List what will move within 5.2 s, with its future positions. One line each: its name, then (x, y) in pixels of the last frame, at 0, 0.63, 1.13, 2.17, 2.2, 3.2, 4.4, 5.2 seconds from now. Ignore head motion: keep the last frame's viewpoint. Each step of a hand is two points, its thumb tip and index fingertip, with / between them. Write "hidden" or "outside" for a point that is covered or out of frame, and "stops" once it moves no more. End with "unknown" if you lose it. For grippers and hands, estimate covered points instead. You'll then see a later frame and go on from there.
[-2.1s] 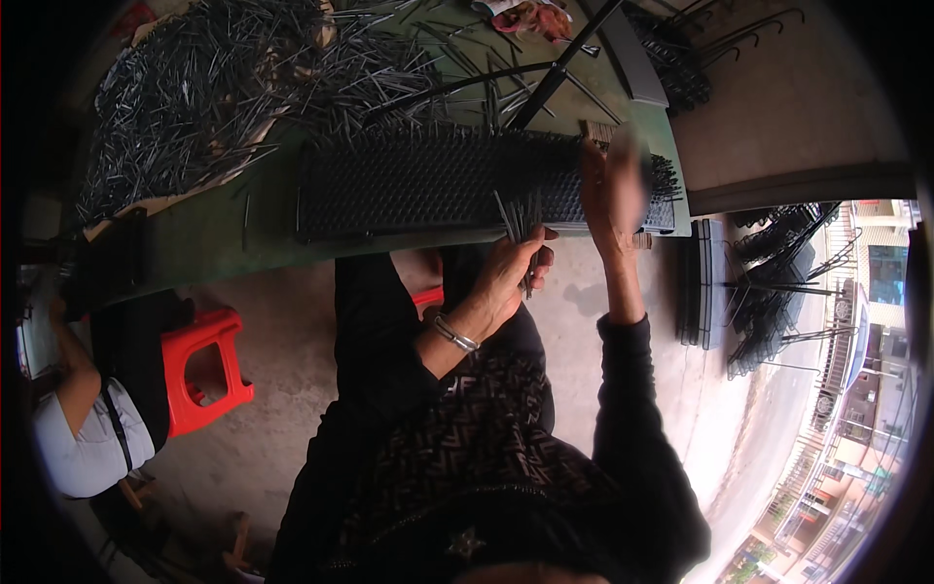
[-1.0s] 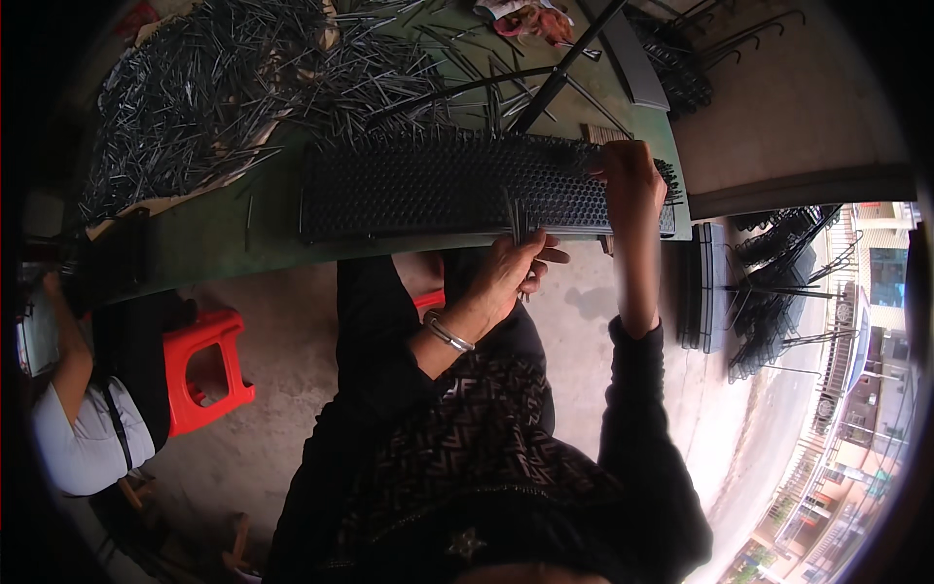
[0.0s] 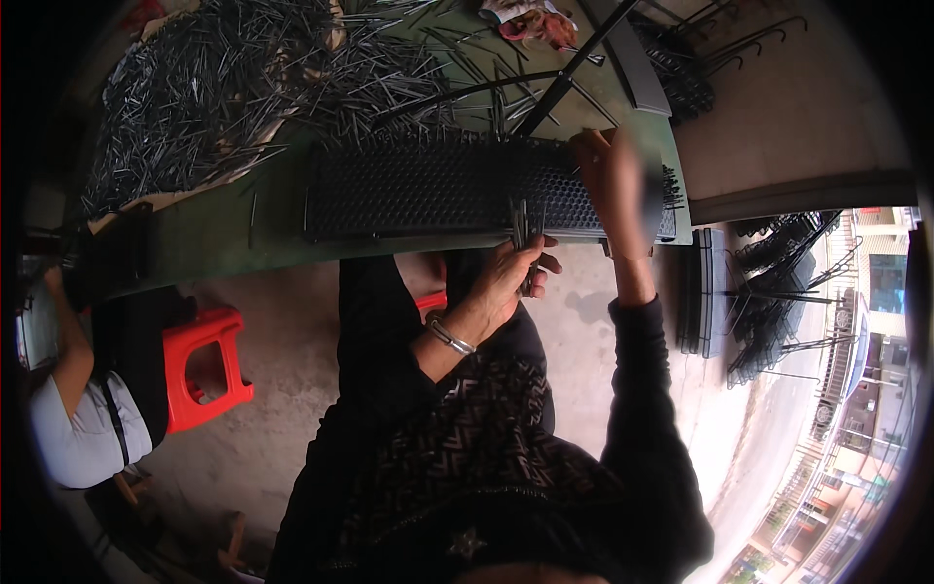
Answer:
right hand: (579, 143)/(580, 141) (559, 210)/(559, 214) (581, 204)/(575, 205) (600, 144)/(598, 144) (600, 143)/(597, 144) (568, 152)/(571, 137) (616, 163)/(617, 159) (586, 174)/(587, 165)

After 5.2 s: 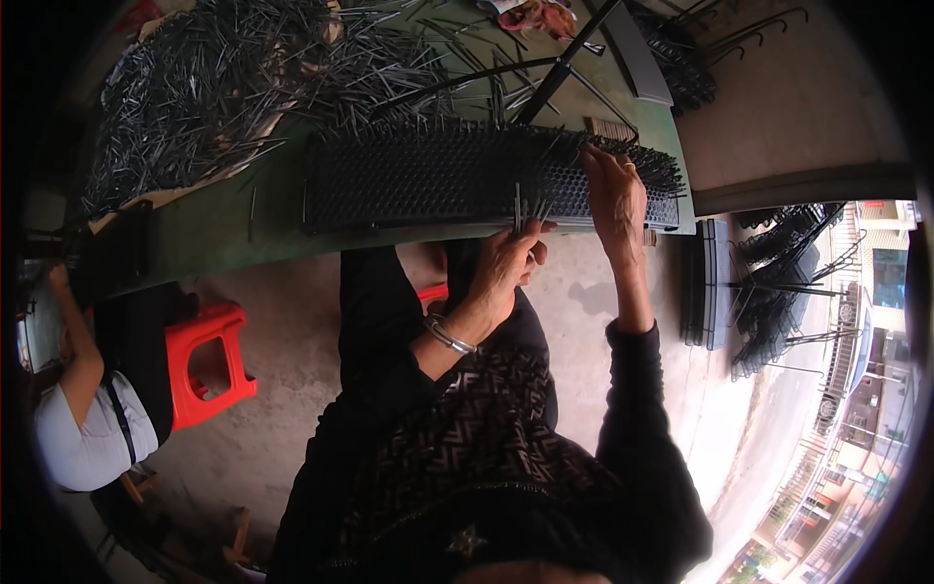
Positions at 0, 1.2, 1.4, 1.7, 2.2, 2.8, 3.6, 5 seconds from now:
right hand: (586, 161)/(587, 152) (596, 146)/(595, 145) (584, 140)/(584, 133) (583, 138)/(584, 133) (577, 136)/(578, 132) (552, 187)/(553, 178) (602, 139)/(600, 132) (558, 174)/(552, 169)

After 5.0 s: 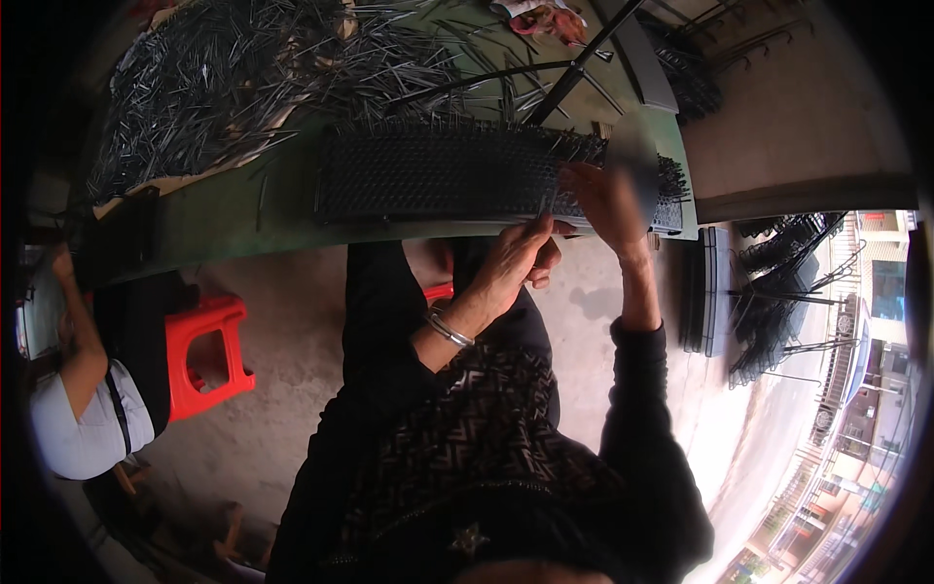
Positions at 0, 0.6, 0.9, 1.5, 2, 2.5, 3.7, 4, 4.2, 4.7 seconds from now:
left hand: (547, 214)/(571, 236) (563, 231)/(576, 251) (569, 232)/(572, 254) (555, 236)/(566, 255) (547, 237)/(557, 257) (333, 127)/(357, 133) (371, 134)/(427, 81) (376, 134)/(432, 88) (383, 124)/(439, 96) (393, 113)/(409, 101)
right hand: (567, 177)/(560, 171) (568, 220)/(556, 215) (580, 218)/(572, 216) (597, 152)/(594, 146) (580, 143)/(581, 136) (581, 150)/(579, 137) (530, 213)/(528, 191) stops

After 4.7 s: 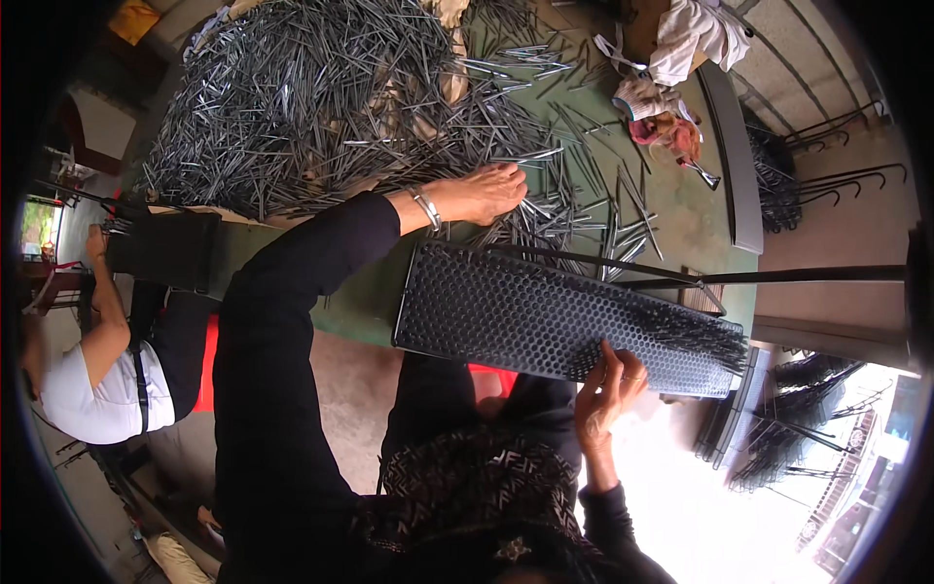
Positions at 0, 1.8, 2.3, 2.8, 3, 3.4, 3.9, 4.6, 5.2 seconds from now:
thick bundle of thin metal rods: hidden (487, 53) (453, 87) (425, 100) (405, 106) (402, 154) (379, 165) (375, 199) (309, 241)
left hand: (489, 202)/(508, 192) (494, 72)/(479, 75) (448, 60)/(451, 64) (433, 68)/(438, 79) (405, 74)/(410, 86) (411, 126)/(418, 133) (400, 183)/(388, 165) (387, 183)/(393, 186) (327, 225)/(331, 232)
right hand: (604, 361)/(606, 341) (592, 323)/(586, 299) (469, 166)/(527, 90) (524, 158)/(524, 156) (521, 139)/(520, 155) (408, 146)/(425, 147) (340, 177)/(362, 143) (377, 87)/(372, 107) (434, 197)/(468, 148)

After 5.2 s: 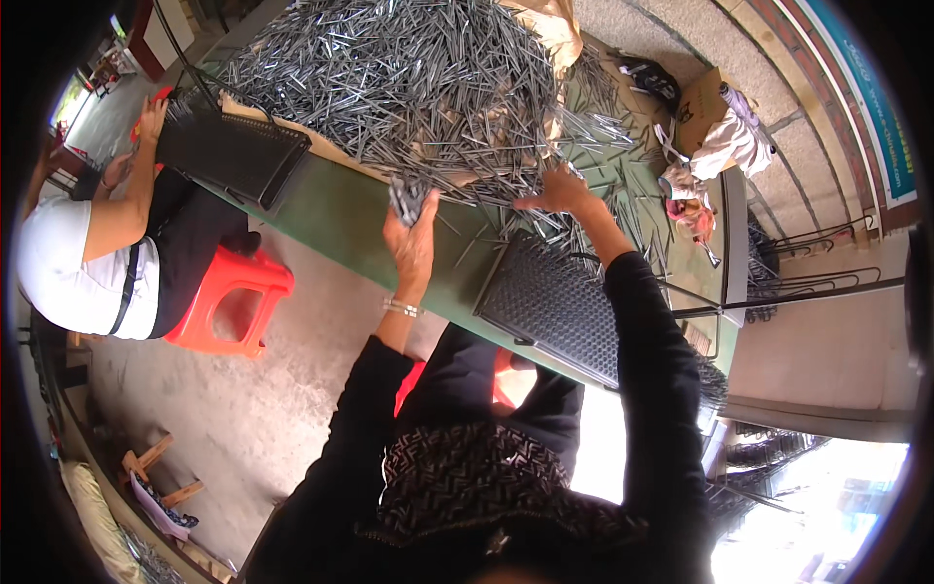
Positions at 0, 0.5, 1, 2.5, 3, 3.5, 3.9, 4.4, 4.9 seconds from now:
thick bundle of thin metal rods: (410, 199) (477, 170) (519, 187) (494, 186) (498, 181) (491, 199) (392, 171) (405, 188) (428, 202)
left hand: (438, 191)/(432, 199) (502, 174)/(500, 185) (531, 151)/(539, 160) (512, 204)/(487, 167) (507, 199)/(497, 186) (483, 157)/(490, 159) (414, 151)/(413, 152) (423, 179)/(417, 179) (454, 209)/(444, 203)
right hand: (515, 208)/(547, 180) (531, 204)/(545, 191) (567, 171)/(581, 171) (500, 144)/(492, 156) (514, 137)/(512, 142) (491, 147)/(489, 154) (459, 207)/(455, 206) (470, 215)/(472, 210) (595, 209)/(607, 170)

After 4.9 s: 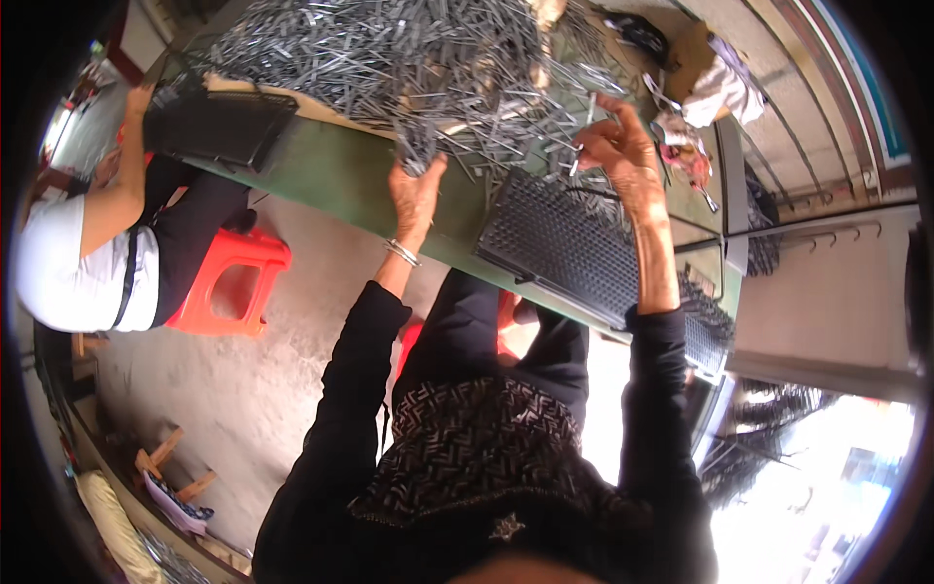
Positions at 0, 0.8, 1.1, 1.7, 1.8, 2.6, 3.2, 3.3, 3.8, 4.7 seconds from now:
thick bundle of thin metal rods: (417, 149) (479, 169) (575, 241) (596, 253) (596, 249) (598, 246) (607, 295) (608, 299) (612, 321) (598, 311)
left hand: (444, 153)/(433, 148) (497, 145)/(495, 155) (599, 227)/(594, 234) (618, 238)/(613, 242) (621, 235)/(615, 239) (621, 226)/(618, 230) (629, 299)/(629, 301) (630, 308)/(628, 308) (637, 332)/(636, 327) (623, 318)/(620, 317)
right hand: (584, 137)/(593, 101) (708, 268)/(722, 258) (684, 266)/(696, 257) (677, 263)/(684, 258) (675, 265)/(679, 261) (642, 335)/(647, 333) (637, 330)/(639, 328) (654, 319)/(649, 317) (651, 313)/(647, 318) (665, 314)/(661, 308)

